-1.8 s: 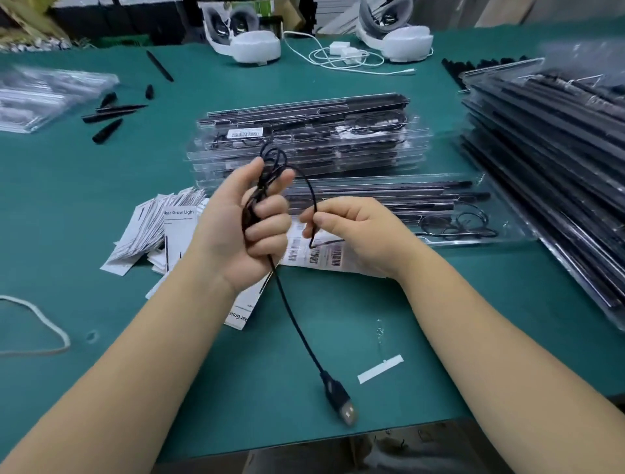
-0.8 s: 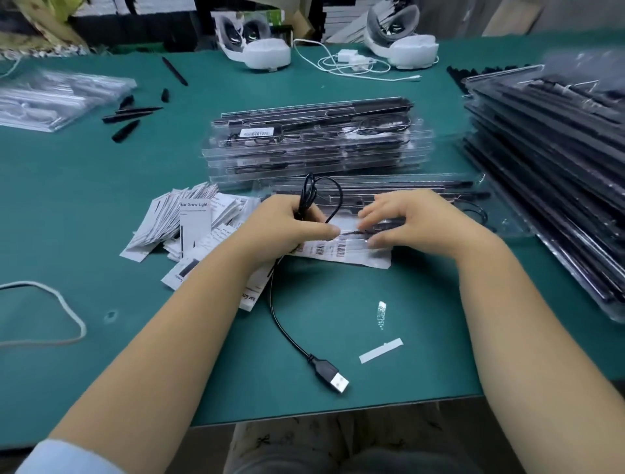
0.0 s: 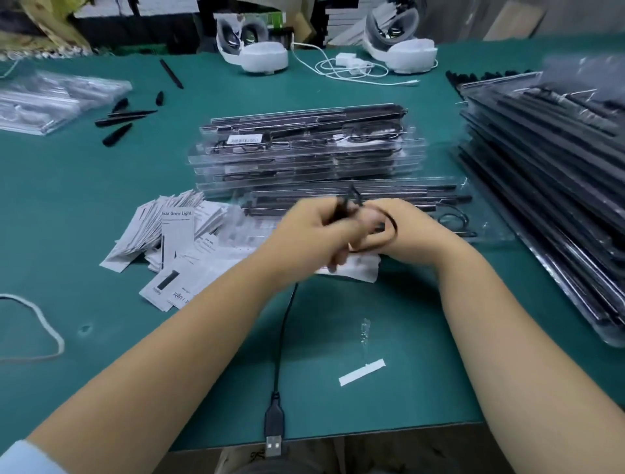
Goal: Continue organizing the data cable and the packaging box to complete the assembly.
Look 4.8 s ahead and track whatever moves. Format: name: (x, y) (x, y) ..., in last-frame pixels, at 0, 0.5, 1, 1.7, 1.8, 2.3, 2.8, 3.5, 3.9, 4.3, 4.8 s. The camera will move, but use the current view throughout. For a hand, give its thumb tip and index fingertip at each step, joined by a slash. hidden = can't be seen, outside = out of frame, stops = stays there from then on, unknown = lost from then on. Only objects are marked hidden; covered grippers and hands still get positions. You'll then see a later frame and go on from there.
black USB cable: (347, 210) (300, 199) (330, 217) (349, 219) (356, 223) (380, 224) (359, 225) (351, 235) (350, 255) (356, 254) (360, 248)
left hand: (372, 219)/(364, 237) (317, 193)/(322, 168) (348, 203)/(358, 215) (360, 224)/(352, 210) (370, 238)/(352, 222) (346, 246)/(333, 256) (330, 211)/(337, 225) (313, 213)/(318, 222) (325, 249)/(330, 245) (332, 213)/(305, 220) (343, 212)/(352, 218)
right hand: (355, 247)/(336, 241) (323, 206)/(319, 214) (337, 191)/(340, 185) (337, 170)/(319, 203) (368, 158)/(341, 196) (385, 165)/(374, 182) (331, 179)/(330, 207) (327, 175)/(323, 219) (312, 198)/(307, 248) (312, 193)/(310, 236) (342, 169)/(348, 208)

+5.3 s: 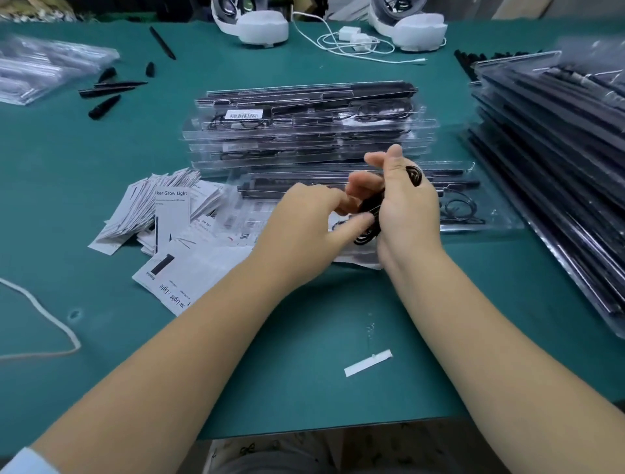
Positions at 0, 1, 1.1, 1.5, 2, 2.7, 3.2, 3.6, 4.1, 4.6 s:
black USB cable: (374, 210) (385, 225) (385, 224) (369, 198) (331, 222) (320, 222) (319, 230) (325, 218) (304, 224) (296, 227)
clear plastic package with grow light parts: (371, 195) (358, 197) (358, 197) (363, 188) (364, 188) (370, 188) stops
left hand: (369, 214)/(360, 210) (286, 237)/(292, 208) (284, 223)/(292, 206) (281, 190)/(290, 192) (292, 217)/(244, 216) (321, 241)/(345, 219) (329, 246)/(343, 233) (305, 215)/(311, 216) (290, 215)/(288, 231) (259, 240)/(263, 201)
right hand: (393, 146)/(364, 165) (405, 144)/(392, 176) (405, 145)/(391, 177) (339, 168)/(332, 200) (306, 207)/(305, 217) (308, 240)/(321, 149) (306, 240)/(312, 153) (320, 234)/(312, 204) (313, 235)/(308, 218) (317, 218)/(317, 216)

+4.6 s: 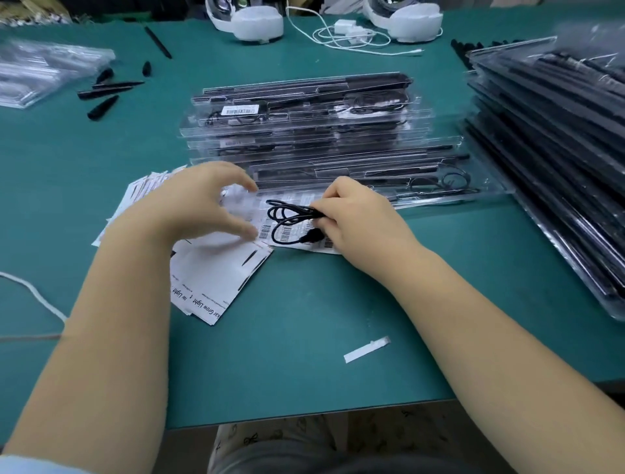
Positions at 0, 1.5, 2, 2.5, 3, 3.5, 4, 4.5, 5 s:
black USB cable: (295, 220) (289, 205) (299, 211) (304, 203) (306, 207) (305, 208) (291, 203) (295, 201) (296, 200)
left hand: (259, 234)/(262, 195) (272, 248)/(278, 239) (289, 210)/(284, 209) (285, 198)/(282, 212) (287, 201)/(277, 221) (289, 201)/(281, 214) (274, 203)/(274, 223) (276, 204)/(280, 217) (274, 205)/(279, 179)
right hand: (315, 210)/(316, 209) (321, 220)/(316, 214) (301, 226)/(310, 209) (289, 271)/(300, 251) (321, 211)/(320, 217) (322, 204)/(322, 201) (308, 221)/(298, 222) (305, 248)/(301, 216) (295, 239)/(285, 203)

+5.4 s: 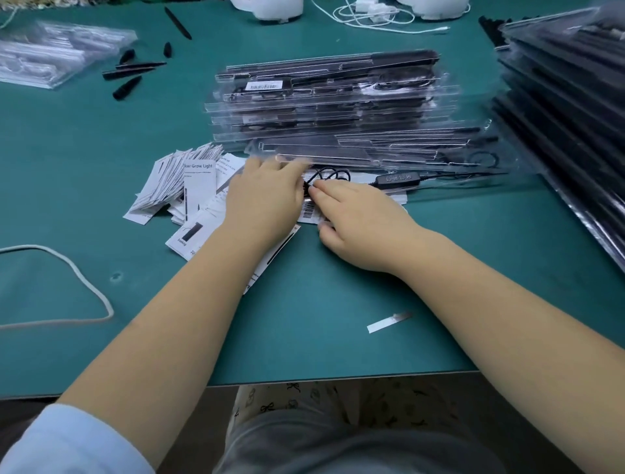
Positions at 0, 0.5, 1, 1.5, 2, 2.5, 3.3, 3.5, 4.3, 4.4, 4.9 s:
black USB cable: (322, 179) (321, 183) (311, 185) (310, 185) (300, 188) (301, 188) (312, 187) (310, 182) hidden hidden hidden
white grow light instruction card: hidden hidden hidden hidden hidden (231, 210) (318, 205) (327, 194) (308, 184) (307, 180) (316, 178)
left hand: (296, 174)/(304, 158) (294, 169)/(299, 173) (315, 201)/(297, 161) (309, 199)/(300, 167) (227, 153)/(220, 168) (249, 208)/(225, 192) (298, 203)/(299, 211) (301, 198)/(315, 201) (303, 209)/(320, 200) (320, 218)/(330, 190) (330, 227)/(327, 177)
right hand: (318, 216)/(309, 180) (295, 243)/(313, 183) (302, 230)/(320, 170) (310, 211)/(317, 166) (296, 212)/(317, 167) (298, 212)/(318, 167) (310, 214)/(319, 165) (318, 225)/(319, 217) (327, 193)/(320, 170) (322, 193)/(329, 159) (289, 230)/(324, 180)

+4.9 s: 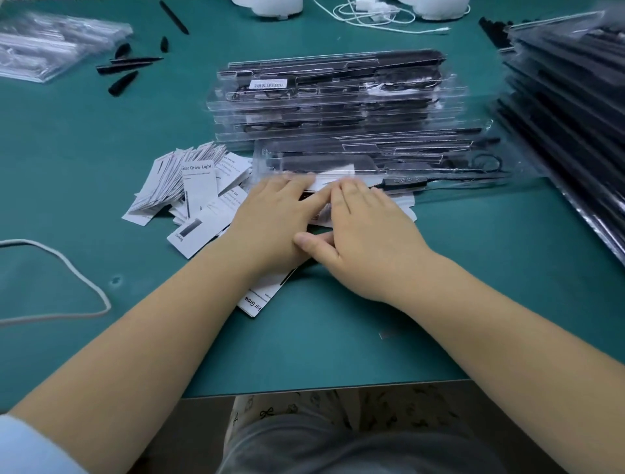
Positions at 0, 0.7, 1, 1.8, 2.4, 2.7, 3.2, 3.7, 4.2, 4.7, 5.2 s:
clear plastic package with grow light parts: (386, 164) (384, 166) (385, 166) (391, 169) (404, 173) (408, 174) (401, 170) (408, 171) (408, 172) (401, 165) (401, 172)
white grow light instruction card: (324, 179) (323, 183) (314, 184) (324, 185) (326, 190) (350, 188) (342, 187) (333, 186) (322, 184) (325, 173) (323, 187)
left hand: (338, 230)/(334, 178) (334, 229)/(322, 172) (303, 204)/(309, 192) (297, 188)/(302, 181) (303, 198)/(296, 201) (347, 169)/(333, 173) (372, 196)/(375, 162) (324, 154)/(328, 141) (265, 181)/(261, 198) (274, 172)/(265, 176) (272, 189)/(277, 179)
right hand: (299, 233)/(332, 181) (301, 227)/(332, 172) (298, 228)/(334, 175) (324, 236)/(337, 186) (382, 226)/(362, 193) (385, 233)/(370, 205) (421, 180)/(410, 193) (399, 190)/(395, 175) (393, 202)/(398, 169) (406, 188)/(409, 173) (400, 204)/(406, 182)

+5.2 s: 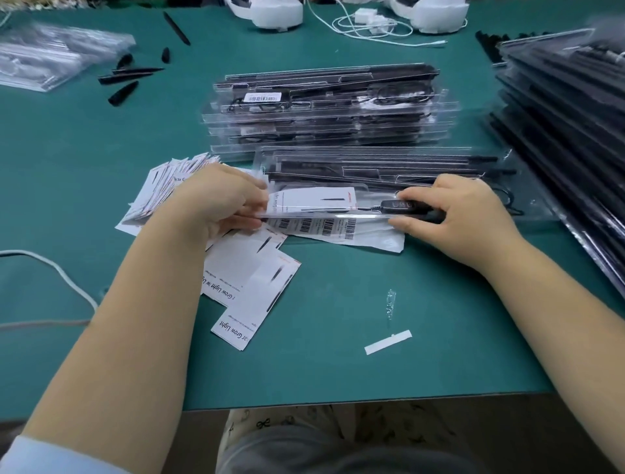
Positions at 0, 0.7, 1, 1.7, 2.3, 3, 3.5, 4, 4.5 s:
black USB cable: hidden hidden hidden hidden hidden hidden (243, 220) (276, 236) (254, 234)
clear plastic package with grow light parts: (391, 186) (390, 186) (392, 193) (394, 189) (394, 179) (368, 223) (351, 252) (374, 263) (372, 264)
white grow light instruction card: (314, 199) (311, 195) (313, 208) (334, 204) hidden hidden hidden hidden hidden
left hand: (264, 200)/(269, 191) (253, 186)/(262, 186) (253, 197)/(254, 210) (330, 219)/(339, 198) (342, 184)/(332, 171) unknown
right hand: (389, 218)/(397, 195) (389, 217)/(396, 192) (390, 230)/(391, 201) (411, 199)/(403, 200) (441, 188)/(447, 171) unknown

